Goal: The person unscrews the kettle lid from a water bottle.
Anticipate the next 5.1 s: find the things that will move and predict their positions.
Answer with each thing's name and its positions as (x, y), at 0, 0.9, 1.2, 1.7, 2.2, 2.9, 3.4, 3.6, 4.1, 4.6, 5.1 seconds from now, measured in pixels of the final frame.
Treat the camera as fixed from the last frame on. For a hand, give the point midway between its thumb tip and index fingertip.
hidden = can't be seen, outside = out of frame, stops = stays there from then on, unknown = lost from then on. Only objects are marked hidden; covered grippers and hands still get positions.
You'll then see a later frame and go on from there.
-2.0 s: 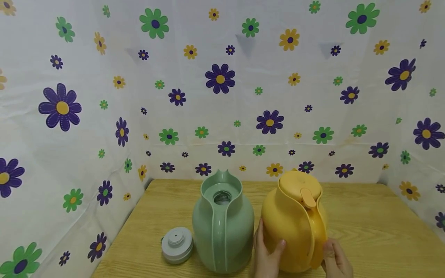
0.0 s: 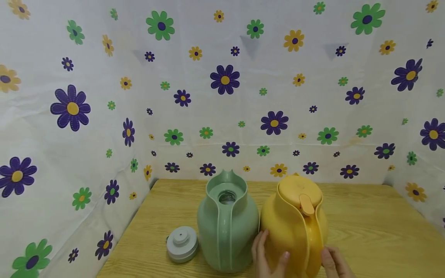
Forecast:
left hand: (268, 232) (299, 237) stops

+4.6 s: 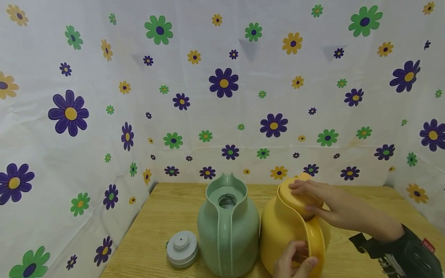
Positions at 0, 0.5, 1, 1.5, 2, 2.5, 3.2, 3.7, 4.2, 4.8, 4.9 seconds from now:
right hand: (283, 196) (274, 188) (276, 194) (274, 185) (276, 191) (275, 185) (275, 189) (278, 189) (281, 193) (273, 193) (274, 194)

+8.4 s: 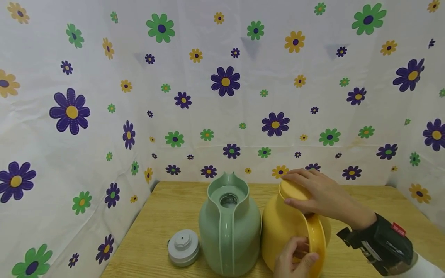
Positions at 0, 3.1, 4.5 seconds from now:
yellow kettle lid with gray underside: (301, 188) (350, 228) hidden
right hand: (273, 186) (343, 218) unknown

